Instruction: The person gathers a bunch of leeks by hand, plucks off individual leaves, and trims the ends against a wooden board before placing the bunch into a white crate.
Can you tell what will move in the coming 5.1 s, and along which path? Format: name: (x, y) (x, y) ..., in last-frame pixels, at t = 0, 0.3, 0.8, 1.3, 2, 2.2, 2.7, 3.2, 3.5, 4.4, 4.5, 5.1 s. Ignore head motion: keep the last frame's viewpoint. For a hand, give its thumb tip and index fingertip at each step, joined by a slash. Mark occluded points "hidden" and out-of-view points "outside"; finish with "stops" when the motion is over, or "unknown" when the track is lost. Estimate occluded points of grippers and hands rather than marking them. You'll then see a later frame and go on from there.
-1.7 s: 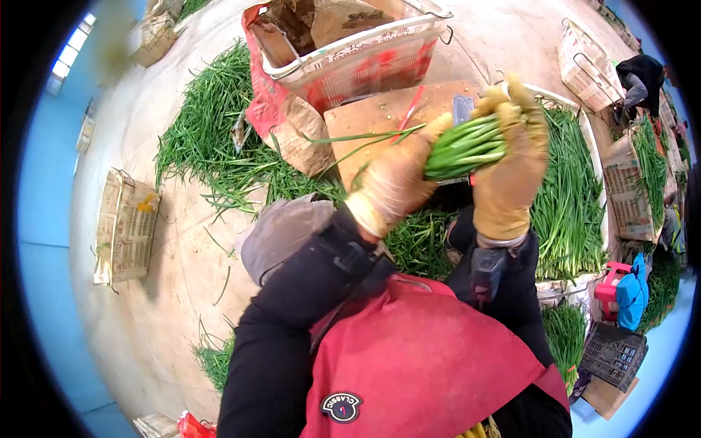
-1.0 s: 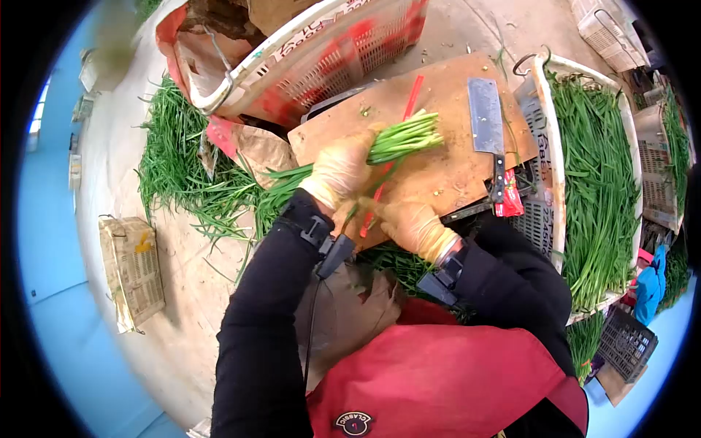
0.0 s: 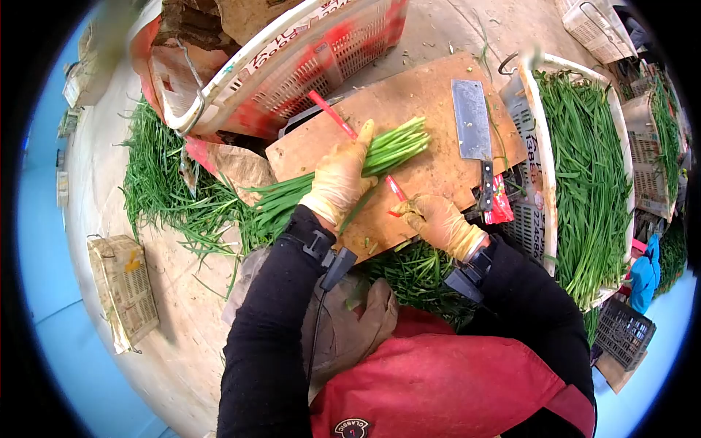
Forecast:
bunch of green leeks: (334, 175) (338, 175) (338, 173) (337, 173) (335, 174) (341, 172) (343, 169) (371, 169) (393, 179) (402, 217) stops
left hand: (370, 181)/(368, 123) (370, 192)/(356, 124) (374, 197)/(355, 127) (368, 198)/(358, 132) (370, 199)/(356, 128) (375, 201)/(357, 128) (378, 198)/(358, 127) (381, 207)/(375, 135) (395, 205)/(393, 132) (414, 298)/(420, 230) (412, 297)/(415, 229) (405, 282)/(394, 222)
right hand: (408, 216)/(400, 211) (428, 192)/(420, 171) (428, 149)/(431, 142) (427, 150)/(438, 148) (438, 133)/(440, 131) (430, 138)/(430, 130) (424, 144)/(426, 142) (552, 209)/(545, 198) (601, 285)/(615, 273) (583, 281)/(609, 273) (583, 282)/(607, 272) (588, 282)/(606, 265)

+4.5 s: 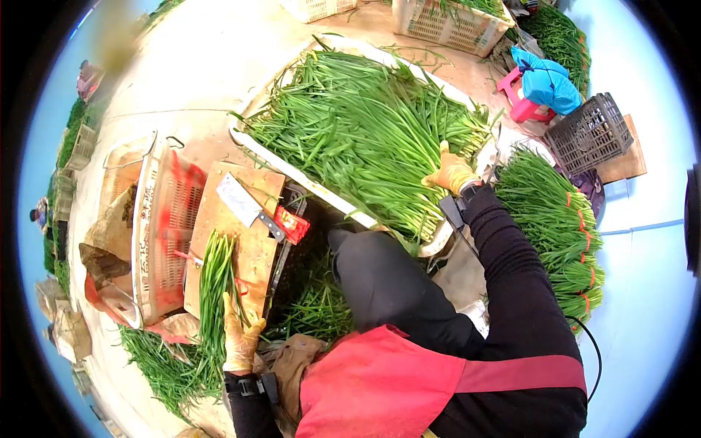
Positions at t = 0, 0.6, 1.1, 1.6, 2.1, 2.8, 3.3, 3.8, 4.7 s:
few loose leek leaves: hidden hidden hidden (419, 176) (336, 208) (316, 227) (275, 232) (295, 221) (346, 191)
left hand: (261, 327)/(227, 293) (259, 322)/(227, 297) (257, 311)/(225, 280) (293, 232)/(294, 208) (347, 197)/(362, 188) (353, 210)/(355, 196) (287, 221)/(295, 202) (288, 204)/(312, 184) (348, 171)/(348, 156)
right hand: (427, 182)/(450, 144) (433, 176)/(443, 141) (445, 164)/(446, 150) (447, 178)/(447, 170) (430, 197)/(424, 186) (417, 204)/(414, 196) (422, 176)/(415, 164) (404, 123)/(412, 125) (395, 166)/(391, 158)

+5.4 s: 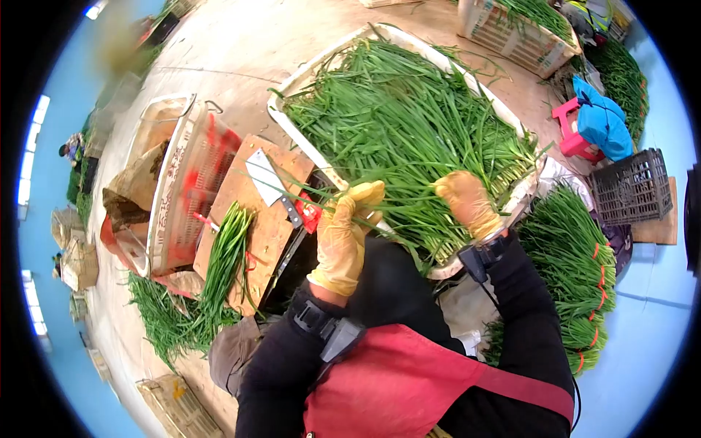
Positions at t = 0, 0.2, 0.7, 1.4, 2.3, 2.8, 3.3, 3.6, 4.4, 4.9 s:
few loose leek leaves: (356, 205) (313, 206) (189, 310) outside hidden hidden hidden hidden hidden hidden
bunch of green leeks: hidden hidden hidden hidden hidden (449, 149) (442, 176) (446, 150) (448, 138) (475, 138)
left hand: (344, 196)/(364, 186) (302, 199)/(322, 183) (181, 310)/(185, 289) outside (198, 381)/(185, 373) (231, 336)/(212, 313) (237, 330)/(218, 308) stops
right hand: (441, 189)/(439, 187) (452, 186)/(447, 176) (261, 294)/(256, 284) (227, 343)/(225, 334) (492, 182)/(503, 165) (463, 192)/(481, 163) (439, 242)/(467, 188) (467, 196)/(485, 177) (483, 187)/(490, 169) (496, 199)/(493, 185)

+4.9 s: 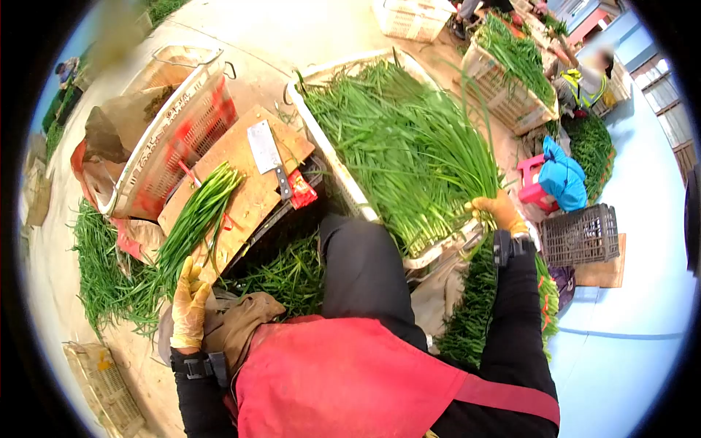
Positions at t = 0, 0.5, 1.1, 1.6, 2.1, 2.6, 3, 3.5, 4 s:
bunch of green leeks: (466, 153) (391, 133) (178, 297) (160, 324) (161, 355) (157, 366) (159, 362) (168, 370) (174, 366)
left hand: (207, 286)/(191, 259) (314, 304)/(315, 247) (145, 335)/(162, 265) (129, 340)/(129, 300) (147, 366)/(154, 351) (147, 366)/(151, 349) (158, 370)/(139, 328) (186, 378)/(184, 352) (139, 377)/(149, 371)
right hand: (474, 201)/(471, 193) (408, 244)/(397, 211) (280, 332)/(268, 312) (271, 336)/(266, 331) (248, 356)/(208, 318) (213, 342)/(197, 329) (209, 341)/(210, 341) (211, 335)/(215, 335) (242, 268)/(238, 272)

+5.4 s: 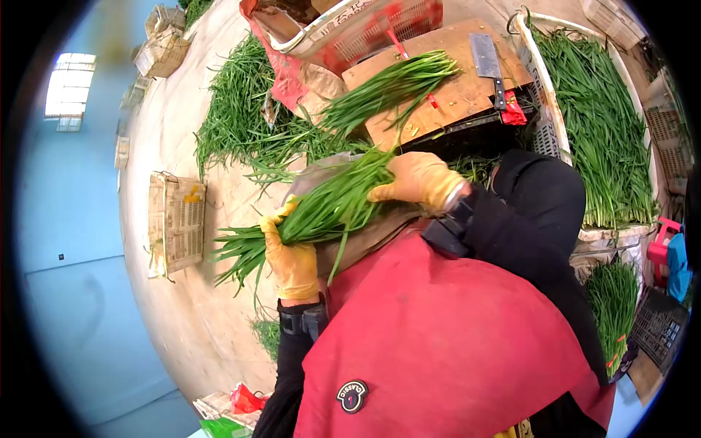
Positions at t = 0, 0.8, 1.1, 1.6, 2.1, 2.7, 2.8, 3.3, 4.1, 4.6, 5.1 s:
left hand: (263, 222)/(278, 215) (252, 228)/(265, 220) (252, 219)/(267, 213) (254, 212)/(271, 207) (250, 235)/(265, 225) (252, 239)/(266, 222) (254, 237)/(268, 221) (253, 237)/(269, 224) (249, 240)/(266, 228) stops
right hand: (375, 195)/(396, 176) (447, 189)/(450, 172) (396, 174)/(392, 172) (398, 171)/(400, 167) (426, 167)/(422, 162) (414, 178)/(401, 170) (428, 172)/(415, 167) (396, 204)/(393, 190) (378, 190)/(395, 189) (438, 183)/(444, 180) (393, 169)/(397, 162)

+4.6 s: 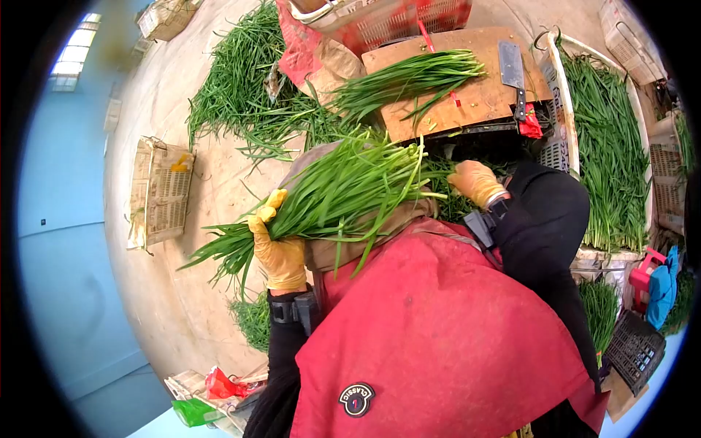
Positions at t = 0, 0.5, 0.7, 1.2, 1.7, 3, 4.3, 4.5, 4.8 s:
right hand: (452, 182)/(457, 180) (416, 163)/(418, 156) (460, 174)/(462, 173) (410, 163)/(391, 142) (421, 162)/(419, 160) (400, 167)/(399, 162) (391, 175)/(392, 164) (418, 159)/(422, 156) (461, 176)/(465, 175)

